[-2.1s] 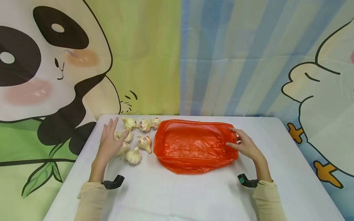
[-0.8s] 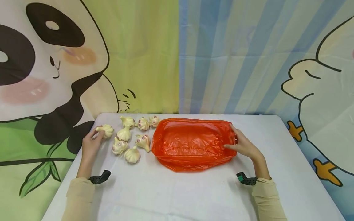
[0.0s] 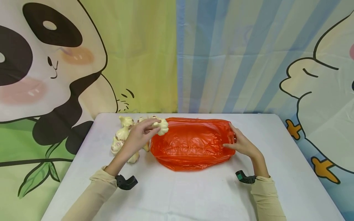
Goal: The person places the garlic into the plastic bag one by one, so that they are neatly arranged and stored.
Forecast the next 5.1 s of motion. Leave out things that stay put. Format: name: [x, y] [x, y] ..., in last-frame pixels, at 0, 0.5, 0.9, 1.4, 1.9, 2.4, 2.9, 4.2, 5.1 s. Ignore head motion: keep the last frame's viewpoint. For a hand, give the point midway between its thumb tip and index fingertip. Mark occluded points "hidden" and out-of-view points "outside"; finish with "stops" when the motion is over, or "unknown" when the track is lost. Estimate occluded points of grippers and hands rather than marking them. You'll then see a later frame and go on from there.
white garlic bulb: [161, 127] [173, 131] [173, 131] [173, 132] [169, 132] stops
white garlic bulb: [117, 146] [117, 146] [117, 146] [117, 146] [117, 146] [117, 146] [119, 147] [122, 150] [132, 150]
left hand: [159, 126] [173, 129] [171, 128] [170, 128] [163, 133] [117, 146] [112, 143] [118, 147] [130, 149]

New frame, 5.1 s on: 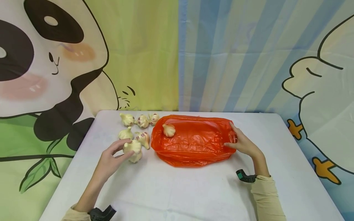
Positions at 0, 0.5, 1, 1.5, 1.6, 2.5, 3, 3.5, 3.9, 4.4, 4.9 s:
white garlic bulb: [133, 147] [161, 142] [181, 130] [188, 128] [188, 129] [188, 134] stops
left hand: [131, 147] [159, 140] [181, 127] [186, 124] [186, 125] [180, 133] [130, 154] [119, 158] [120, 154] [112, 126] [121, 115]

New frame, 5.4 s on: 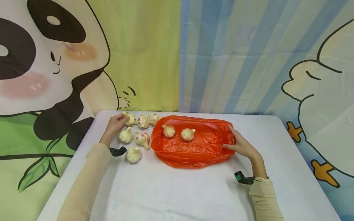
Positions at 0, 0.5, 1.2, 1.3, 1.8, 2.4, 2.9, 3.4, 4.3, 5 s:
white garlic bulb: [129, 119] [132, 119] [132, 111] [137, 113] [159, 125] [175, 131] [197, 140] [201, 136] [195, 135] [195, 136]
left hand: [126, 115] [130, 114] [131, 106] [135, 108] [158, 119] [175, 127] [198, 135] [203, 133] [195, 131] [144, 138]

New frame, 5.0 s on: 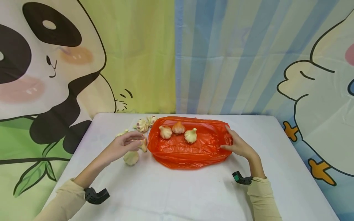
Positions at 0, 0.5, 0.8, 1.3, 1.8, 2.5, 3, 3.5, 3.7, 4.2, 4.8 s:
white garlic bulb: [122, 134] [122, 134] [122, 134] [125, 137] [124, 135] [155, 132] [182, 134] [205, 132] [214, 135] [208, 135] [206, 135]
left hand: [141, 139] [116, 137] [122, 131] [123, 134] [123, 131] [155, 128] [185, 132] [209, 129] [216, 131] [211, 131] [208, 130]

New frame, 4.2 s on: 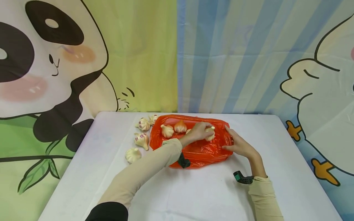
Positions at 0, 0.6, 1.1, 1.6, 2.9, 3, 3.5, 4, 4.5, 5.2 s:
purple-streaked garlic bulb: [144, 124] [144, 124] [144, 124] [144, 124] [144, 124] [144, 124] [138, 121] [138, 125] [150, 129] [155, 133]
left hand: [213, 130] [210, 129] [189, 142] [143, 150] [139, 121] [141, 122] [136, 119] [135, 124] [147, 127] [154, 130]

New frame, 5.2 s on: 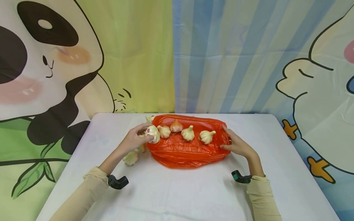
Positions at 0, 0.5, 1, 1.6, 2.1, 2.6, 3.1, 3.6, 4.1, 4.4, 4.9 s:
purple-streaked garlic bulb: [152, 134] [152, 135] [158, 137] [162, 132] [169, 133] [168, 142] stops
left hand: [152, 131] [153, 133] [160, 138] [163, 133] [169, 135] [168, 143] [165, 141] [132, 152] stops

